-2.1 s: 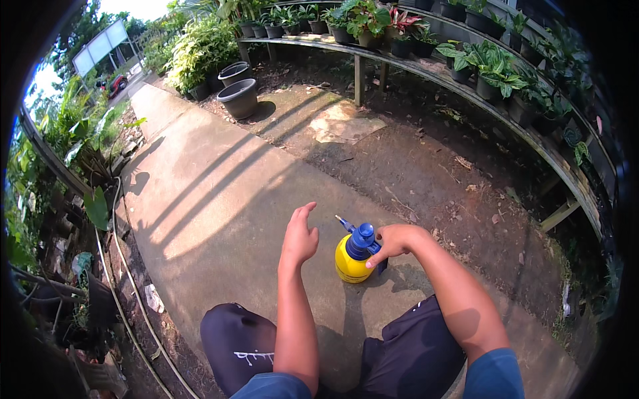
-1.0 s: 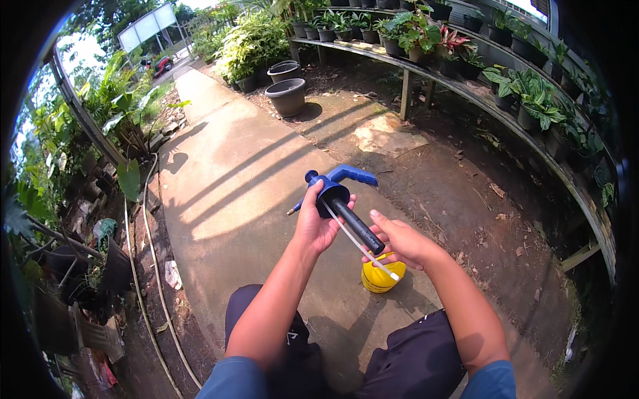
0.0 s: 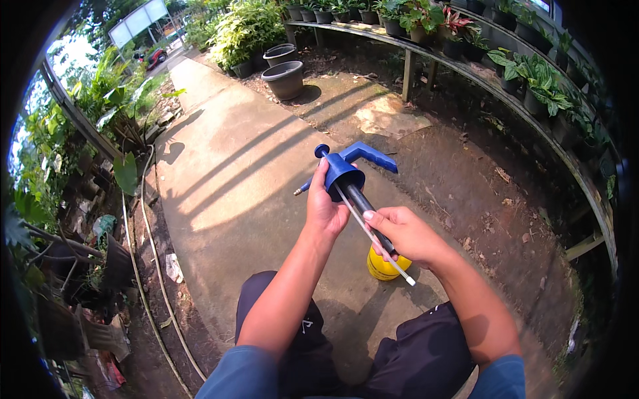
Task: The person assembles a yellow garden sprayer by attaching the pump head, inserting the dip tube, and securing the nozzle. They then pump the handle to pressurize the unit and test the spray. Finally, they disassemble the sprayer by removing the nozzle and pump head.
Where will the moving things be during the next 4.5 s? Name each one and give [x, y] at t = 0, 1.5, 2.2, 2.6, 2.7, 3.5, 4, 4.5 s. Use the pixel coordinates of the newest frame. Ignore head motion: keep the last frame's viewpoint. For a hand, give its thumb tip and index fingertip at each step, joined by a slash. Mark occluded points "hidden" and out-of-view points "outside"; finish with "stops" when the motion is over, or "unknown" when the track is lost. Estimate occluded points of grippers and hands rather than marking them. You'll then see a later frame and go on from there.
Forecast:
blue sprayer pump head with black cylinder and dip tube: [344, 180] [359, 186] [355, 180] [353, 182] [346, 182] [338, 183] stops
left hand: [320, 159]/[339, 161] [337, 164]/[354, 168] [328, 159]/[344, 157] [325, 160]/[337, 163] [316, 161]/[334, 163] [303, 165]/[328, 161] stops
right hand: [366, 213]/[370, 234] [376, 212]/[371, 231] [384, 205]/[374, 236] [377, 218]/[391, 227] [383, 211]/[382, 234] [381, 224]/[385, 221] [374, 228]/[378, 204] [376, 221]/[380, 212]

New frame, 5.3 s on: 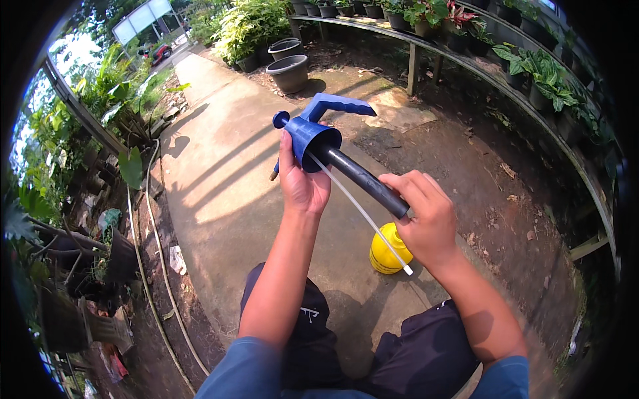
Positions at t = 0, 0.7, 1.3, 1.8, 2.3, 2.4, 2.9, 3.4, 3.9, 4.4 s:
blue sprayer pump head with black cylinder and dip tube: [319, 148] [319, 128] [313, 127] [323, 131] [332, 142] [331, 140] [334, 139] [351, 149] [372, 154] [373, 152]
left hand: [278, 132]/[307, 118] [283, 118]/[297, 102] [269, 121]/[295, 101] [281, 124]/[305, 108] [295, 127]/[316, 115] [293, 125]/[310, 120] [298, 123]/[317, 116] [318, 128]/[338, 123] [344, 131]/[368, 134] [346, 125]/[356, 115]
right hand: [387, 204]/[389, 179] [391, 183]/[406, 168] [412, 176]/[402, 159] [396, 178]/[393, 170] [386, 182]/[375, 203] [380, 186]/[388, 182] [380, 184]/[374, 195] [386, 175]/[362, 198] [392, 169]/[369, 198] [369, 205]/[373, 196]

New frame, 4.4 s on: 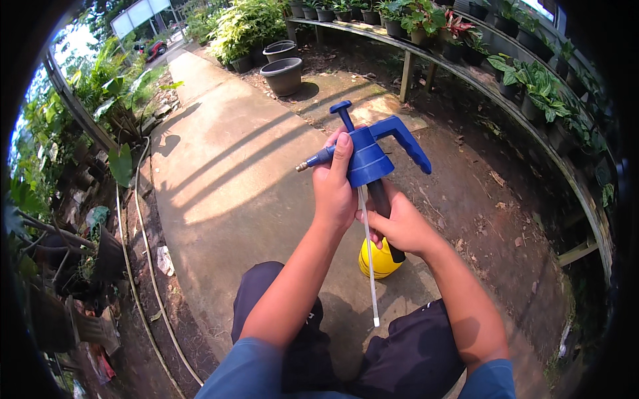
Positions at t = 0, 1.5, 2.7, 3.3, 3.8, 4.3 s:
blue sprayer pump head with black cylinder and dip tube: [367, 164] [352, 176] [315, 154] [312, 163] [315, 165] [320, 167]
left hand: [342, 136]/[351, 126] [334, 156]/[353, 160] [297, 132]/[310, 126] [285, 144]/[313, 144] [288, 145]/[320, 146] [294, 149]/[325, 148]
right hand: [361, 216]/[365, 207] [381, 190]/[367, 211] [371, 201]/[367, 221] [377, 199]/[374, 186] [381, 212]/[379, 190] [380, 199]/[367, 197]

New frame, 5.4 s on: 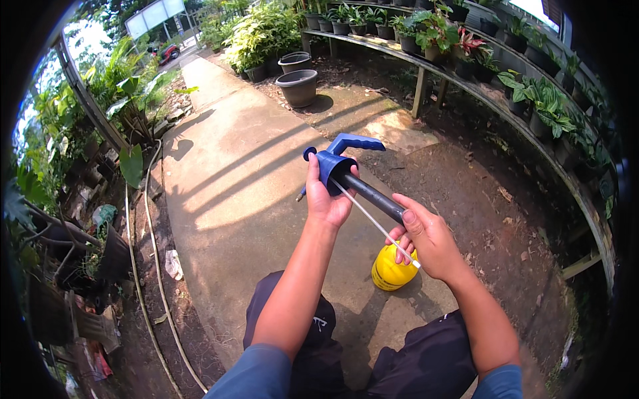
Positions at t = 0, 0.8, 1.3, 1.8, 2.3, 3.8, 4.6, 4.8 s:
blue sprayer pump head with black cylinder and dip tube: [336, 173] [333, 167] [331, 166] [330, 169] [324, 161] [338, 169] [343, 170] [338, 168]
left hand: [307, 154]/[339, 154] [298, 151]/[333, 148] [295, 149]/[330, 143] [294, 153]/[329, 146] [283, 151]/[317, 135] [304, 155]/[334, 148] [305, 153]/[340, 147] [299, 154]/[336, 145]
right hand: [394, 225]/[392, 203] [414, 218]/[402, 182] [401, 215]/[406, 198] [400, 213]/[394, 218] [415, 216]/[406, 201] [423, 197]/[402, 219] [413, 201]/[402, 201] [413, 204]/[401, 212]

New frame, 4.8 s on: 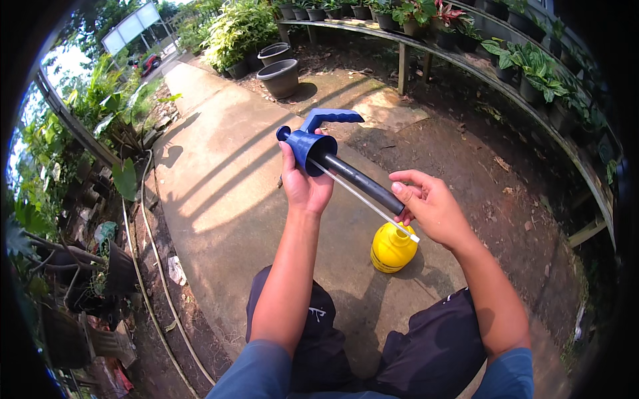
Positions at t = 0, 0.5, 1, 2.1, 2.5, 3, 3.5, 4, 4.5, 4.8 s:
blue sprayer pump head with black cylinder and dip tube: [316, 154] [315, 153] [319, 149] [321, 156] [315, 157] [316, 155] [309, 156] [296, 164] [297, 159] [302, 157]
left hand: [278, 144]/[314, 130] [277, 144]/[309, 131] [277, 141]/[309, 122] [284, 145]/[315, 134] [280, 146]/[307, 133] [282, 145]/[309, 134] [276, 147]/[303, 137] [262, 148]/[291, 140] [264, 144]/[290, 139] [265, 144]/[294, 137]
right hand: [398, 182]/[388, 192] [398, 188]/[402, 186] [395, 182]/[386, 203] [396, 200]/[394, 202] [401, 185]/[395, 195] [393, 190]/[393, 198] [396, 186]/[397, 178] [385, 189]/[399, 161] [394, 189]/[388, 197] [395, 200]/[398, 183]

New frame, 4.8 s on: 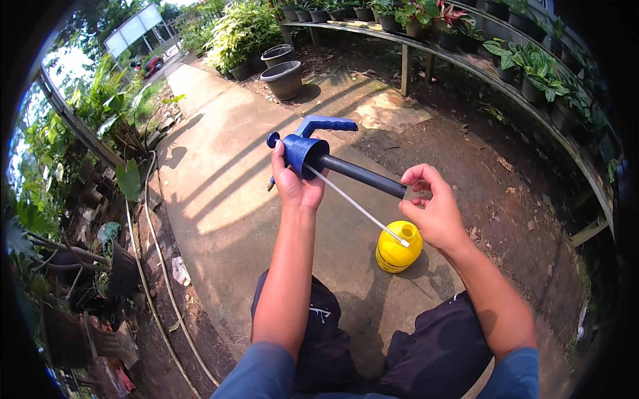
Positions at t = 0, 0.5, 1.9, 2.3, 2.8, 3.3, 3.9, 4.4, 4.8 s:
blue sprayer pump head with black cylinder and dip tube: [310, 157] [314, 157] [334, 171] [352, 168] [410, 166] [417, 156] [421, 148] [435, 142] [436, 140]
left hand: [272, 143]/[300, 137] [279, 143]/[306, 137] [304, 152]/[324, 151] [329, 140]/[351, 140] [394, 184]/[368, 174] [402, 196]/[401, 194] [400, 196]/[394, 202] [389, 188]/[406, 195] [400, 194]/[400, 188]
right hand: [401, 199]/[404, 182] [389, 197]/[392, 192] [396, 203]/[395, 201] [397, 188]/[410, 170] [430, 159]/[425, 164] [440, 151]/[435, 157] [444, 147]/[440, 154] [459, 143]/[452, 149] [459, 142]/[452, 151]

